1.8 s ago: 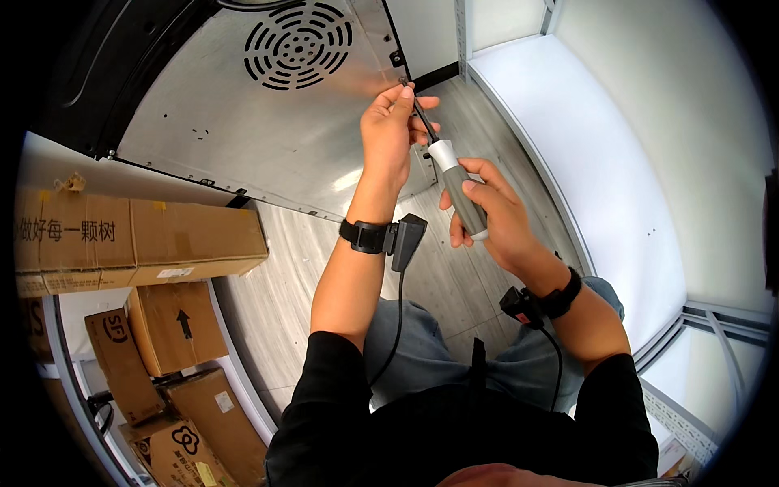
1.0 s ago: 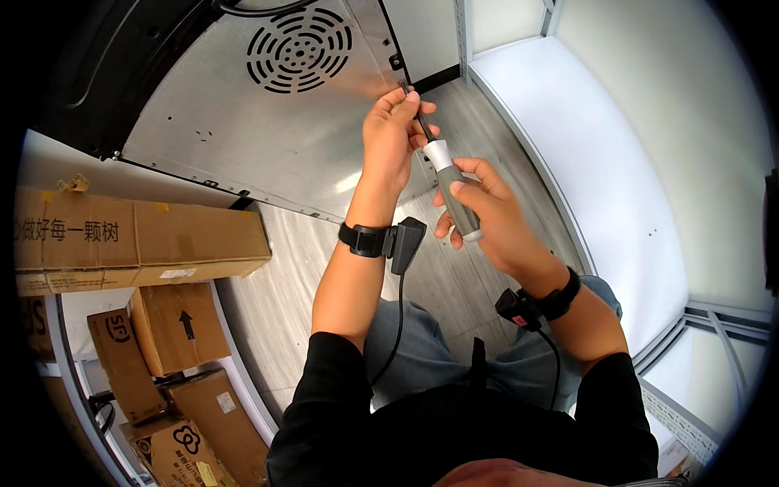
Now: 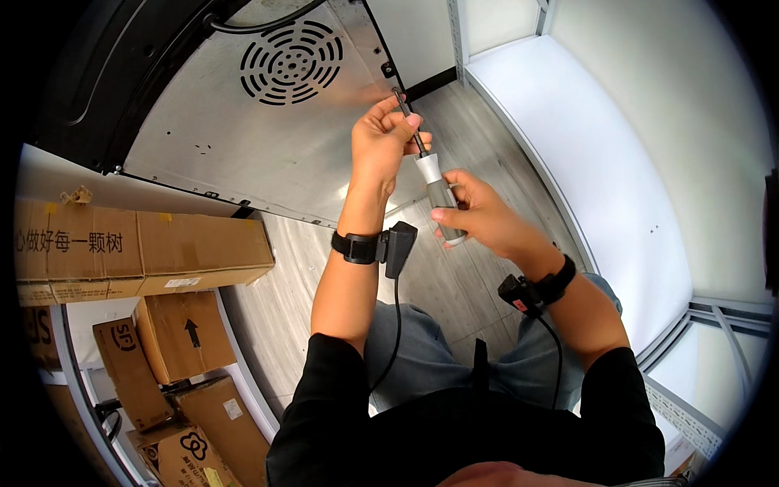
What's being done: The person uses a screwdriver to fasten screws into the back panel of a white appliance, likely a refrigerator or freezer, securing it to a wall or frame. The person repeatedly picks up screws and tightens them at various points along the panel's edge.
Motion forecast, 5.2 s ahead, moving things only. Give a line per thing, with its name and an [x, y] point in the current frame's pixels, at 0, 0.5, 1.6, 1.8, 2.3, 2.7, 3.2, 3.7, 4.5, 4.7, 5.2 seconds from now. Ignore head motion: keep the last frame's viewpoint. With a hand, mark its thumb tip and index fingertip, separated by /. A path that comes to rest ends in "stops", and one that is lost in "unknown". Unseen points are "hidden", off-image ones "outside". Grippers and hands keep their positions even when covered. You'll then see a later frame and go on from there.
grey-handled screwdriver: [432, 174] [428, 175] [434, 174] [428, 177] [432, 176] [438, 180] [540, 155] [625, 252] [632, 281] [630, 283] [632, 289]
small metal screw: [396, 90] [395, 91] [403, 90] [400, 91] [402, 92] [401, 102] [470, 114] [648, 208] [655, 238] hidden hidden
left hand: [420, 113]/[407, 100] [413, 116]/[403, 104] [417, 117]/[404, 105] [412, 116]/[404, 104] [410, 116]/[403, 104] [392, 102]/[403, 104] [437, 103]/[453, 101] [620, 196]/[618, 199] [640, 233]/[636, 236] [635, 228]/[631, 230] [636, 236]/[637, 234]
right hand: [434, 211]/[430, 191] [435, 208]/[425, 201] [431, 227]/[425, 204] [438, 225]/[425, 203] [437, 224]/[430, 200] [449, 230]/[442, 205] [568, 191]/[554, 180] [628, 269]/[624, 260] [633, 291]/[628, 292] [631, 295]/[628, 296] [630, 298]/[627, 300]

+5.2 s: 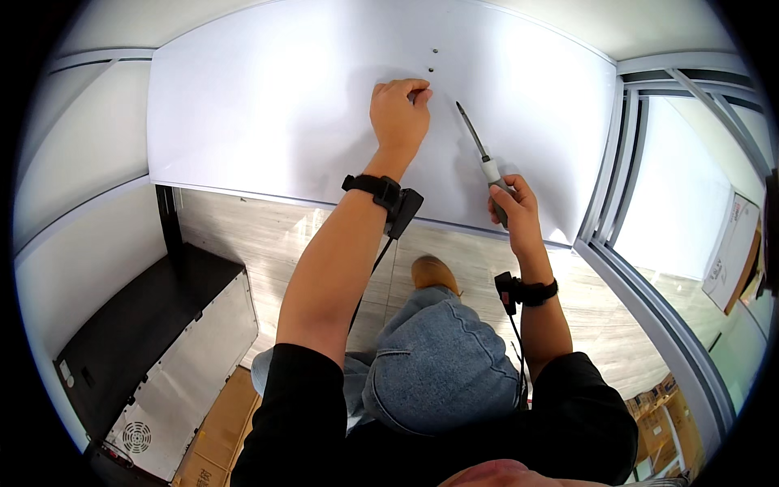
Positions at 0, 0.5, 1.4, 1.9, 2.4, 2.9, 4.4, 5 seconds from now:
grey-handled screwdriver: [489, 167] [489, 166] [488, 167] [459, 157] [149, 310] [172, 361] [231, 334] [236, 323]
small metal screw: hidden hidden [428, 96] [422, 111] stops
left hand: [427, 93]/[426, 89] [429, 97]/[429, 94] [429, 100]/[427, 91] [341, 154]/[335, 144] [181, 320]/[181, 311] [167, 338]/[166, 320] [195, 315]/[197, 306] [200, 309]/[201, 305]
right hand: [493, 187]/[494, 187] [494, 184]/[494, 186] [492, 184]/[491, 186] [470, 177]/[468, 167] [163, 323]/[160, 301] [188, 378]/[186, 354] [242, 340]/[242, 331] [251, 337]/[244, 318]

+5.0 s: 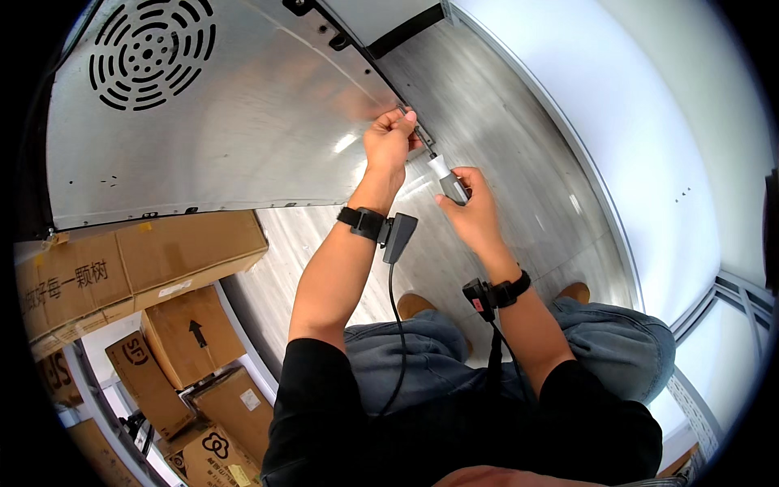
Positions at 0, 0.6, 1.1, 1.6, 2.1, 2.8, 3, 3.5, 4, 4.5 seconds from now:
grey-handled screwdriver: [439, 166] [435, 168] [434, 168] [436, 168] [436, 168] [470, 177] [528, 193] [567, 212] [585, 216] [590, 223]
small metal screw: [400, 106] [402, 106] [406, 106] [406, 106] [406, 106] [445, 119] [549, 132] [611, 144] hidden hidden
left hand: [412, 114]/[412, 113] [413, 111]/[413, 111] [409, 110]/[414, 109] [406, 109]/[411, 109] [402, 108]/[409, 109] [432, 115]/[439, 114] [506, 120]/[514, 122] [580, 148]/[578, 154] [602, 148]/[599, 147] [603, 155]/[601, 153]
right hand: [441, 192]/[453, 171] [441, 195]/[445, 177] [446, 193]/[445, 180] [455, 191]/[445, 181] [457, 189]/[446, 180] [490, 194]/[481, 182] [546, 211]/[534, 198] [576, 228]/[565, 221] [589, 233]/[582, 226] [592, 239]/[587, 231]

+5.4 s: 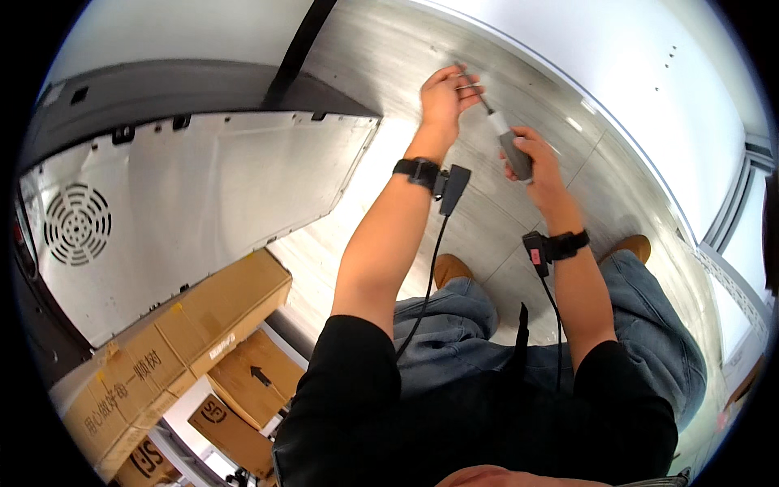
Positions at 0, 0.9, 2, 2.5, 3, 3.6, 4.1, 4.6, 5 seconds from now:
grey-handled screwdriver: [498, 123] [396, 152] [402, 144] [402, 145] [404, 147] [400, 150] [401, 155] [399, 151] [422, 147]
small metal screw: hidden [347, 120] [348, 116] [347, 118] [347, 116] [350, 122] [347, 123] [351, 121] [383, 92]
left hand: [451, 72]/[462, 66] [352, 121]/[359, 114] [367, 111]/[366, 114] [363, 112]/[365, 111] [360, 114]/[364, 109] [350, 113]/[360, 111] [348, 118]/[359, 111] [348, 115]/[359, 112] [363, 103]/[375, 101]
right hand: [521, 137]/[506, 132] [414, 160]/[411, 158] [414, 166]/[421, 145] [416, 166]/[420, 151] [421, 158]/[421, 154] [414, 164]/[415, 161] [413, 177]/[414, 166] [412, 168]/[410, 166] [438, 163]/[432, 156]

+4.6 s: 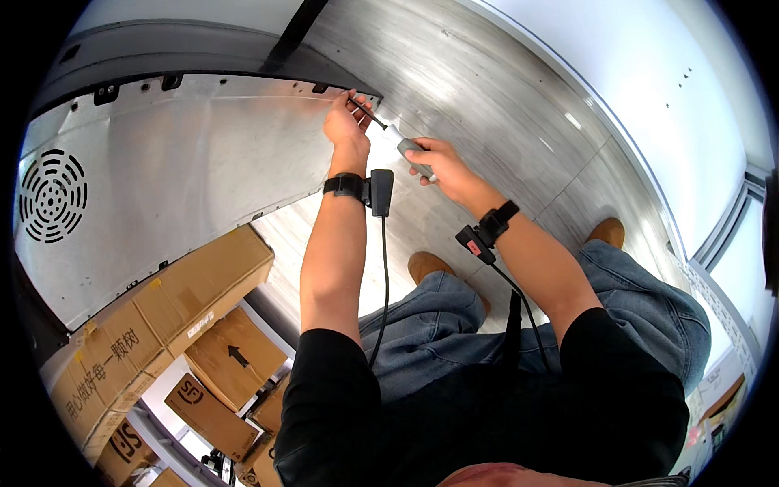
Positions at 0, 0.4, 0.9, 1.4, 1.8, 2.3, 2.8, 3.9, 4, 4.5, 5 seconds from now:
grey-handled screwdriver: [393, 134] [417, 132] [513, 107] [546, 110] [552, 120] [548, 119] [543, 117] [443, 128] [436, 132] [425, 142] [424, 129]
small metal screw: [349, 97] [392, 68] [470, 27] outside [585, 4] hidden hidden [553, 22] stops
left hand: [343, 94]/[354, 92] [360, 84]/[373, 83] [466, 24]/[458, 34] [571, 4]/[575, 6] [578, 9]/[583, 8] [560, 9]/[561, 8] outside/[565, 2] [394, 107]/[394, 96] [397, 123]/[396, 111] [398, 137]/[396, 133] [389, 106]/[391, 105]
right hand: [406, 151]/[402, 150] [433, 148]/[426, 142] [515, 135]/[514, 120] [541, 139]/[542, 125] [545, 146]/[546, 131] [541, 144]/[541, 130] [536, 143]/[536, 130] [450, 139]/[455, 140] [444, 142]/[449, 143] [435, 150]/[439, 152] [434, 139]/[439, 139]

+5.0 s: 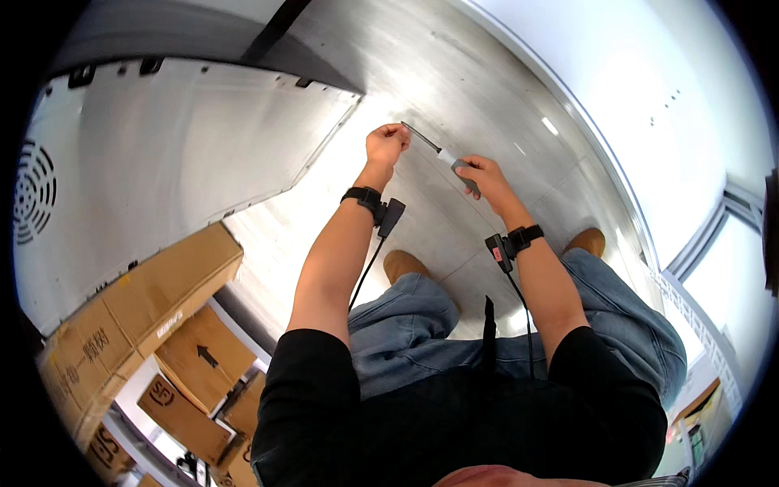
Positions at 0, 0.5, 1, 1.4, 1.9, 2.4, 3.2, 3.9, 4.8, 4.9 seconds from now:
grey-handled screwdriver: [446, 157] [556, 147] [569, 160] [536, 144] [372, 150] [366, 146] stops
small metal screw: [402, 125] [555, 82] [608, 100] [591, 92] stops
left hand: [405, 130]/[406, 129] [542, 100]/[541, 97] [577, 104]/[577, 101] [532, 81]/[530, 81] [337, 123]/[345, 118] [340, 120]/[338, 116] [340, 116]/[334, 118] [337, 118]/[333, 118] [342, 123]/[327, 122] [343, 123]/[328, 121]
right hand: [459, 168]/[457, 168] [555, 166]/[551, 160] [564, 178]/[561, 170] [536, 163]/[531, 155] [384, 162]/[388, 157] [384, 155]/[380, 162] [377, 160]/[382, 155] [384, 167]/[384, 151] [380, 178]/[383, 154] [382, 177]/[383, 155]

